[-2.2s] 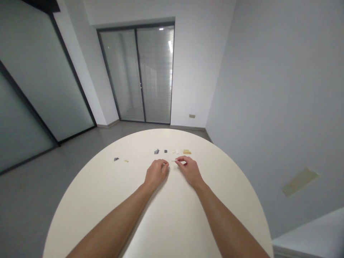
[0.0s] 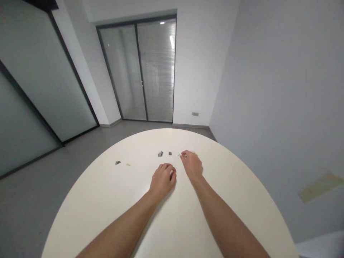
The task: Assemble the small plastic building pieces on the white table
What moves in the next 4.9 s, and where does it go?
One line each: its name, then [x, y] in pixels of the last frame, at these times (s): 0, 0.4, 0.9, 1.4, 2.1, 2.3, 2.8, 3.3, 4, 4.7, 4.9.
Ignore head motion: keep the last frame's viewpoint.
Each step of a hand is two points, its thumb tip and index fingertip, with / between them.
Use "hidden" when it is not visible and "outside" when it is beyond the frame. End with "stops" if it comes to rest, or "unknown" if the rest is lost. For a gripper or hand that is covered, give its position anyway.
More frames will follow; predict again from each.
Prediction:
small tan building piece: [128, 165] [128, 165] [128, 165] [128, 165] hidden hidden hidden [175, 169] stops
left hand: [173, 173]/[176, 172] [173, 173]/[176, 172] [173, 173]/[176, 172] [163, 169]/[163, 164] [148, 167]/[140, 163] [155, 168]/[155, 168] [168, 176]/[173, 178] [170, 172]/[176, 168] [173, 172]/[174, 166] [174, 170]/[175, 170] [174, 170]/[175, 170]
right hand: [182, 156]/[182, 155] [182, 155]/[182, 154] [182, 156]/[182, 154] [183, 166]/[184, 160] [185, 171]/[183, 169] [185, 171]/[183, 169] [184, 171]/[183, 168] [182, 171]/[178, 169] [181, 168]/[179, 168] stops

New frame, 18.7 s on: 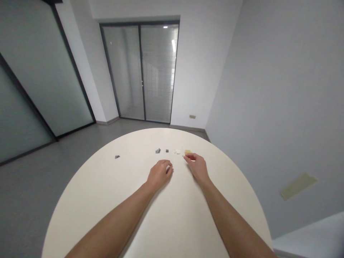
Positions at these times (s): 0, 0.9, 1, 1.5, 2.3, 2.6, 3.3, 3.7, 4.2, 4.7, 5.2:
small tan building piece: [184, 156] [189, 151] [189, 152] [189, 152] [190, 153] [190, 153] hidden hidden hidden hidden hidden
small gray building piece: [118, 156] [118, 156] [118, 156] [118, 156] [123, 155] [125, 155] hidden hidden [171, 166] [174, 166] [175, 166]
left hand: [171, 169]/[173, 167] [172, 168]/[173, 168] [172, 168]/[173, 168] [171, 168]/[173, 168] [136, 156]/[126, 151] [135, 157]/[126, 155] [145, 163]/[148, 163] [152, 162]/[154, 162] [169, 167]/[172, 168] [174, 165]/[173, 166] [175, 164]/[174, 165]
right hand: [185, 155]/[185, 156] [191, 149]/[191, 150] [191, 149]/[191, 150] [191, 150]/[191, 150] [187, 163]/[193, 155] [187, 164]/[191, 158] [187, 165]/[189, 159] [187, 165]/[190, 158] [178, 170]/[176, 166] [175, 168]/[175, 166] [176, 168]/[175, 165]

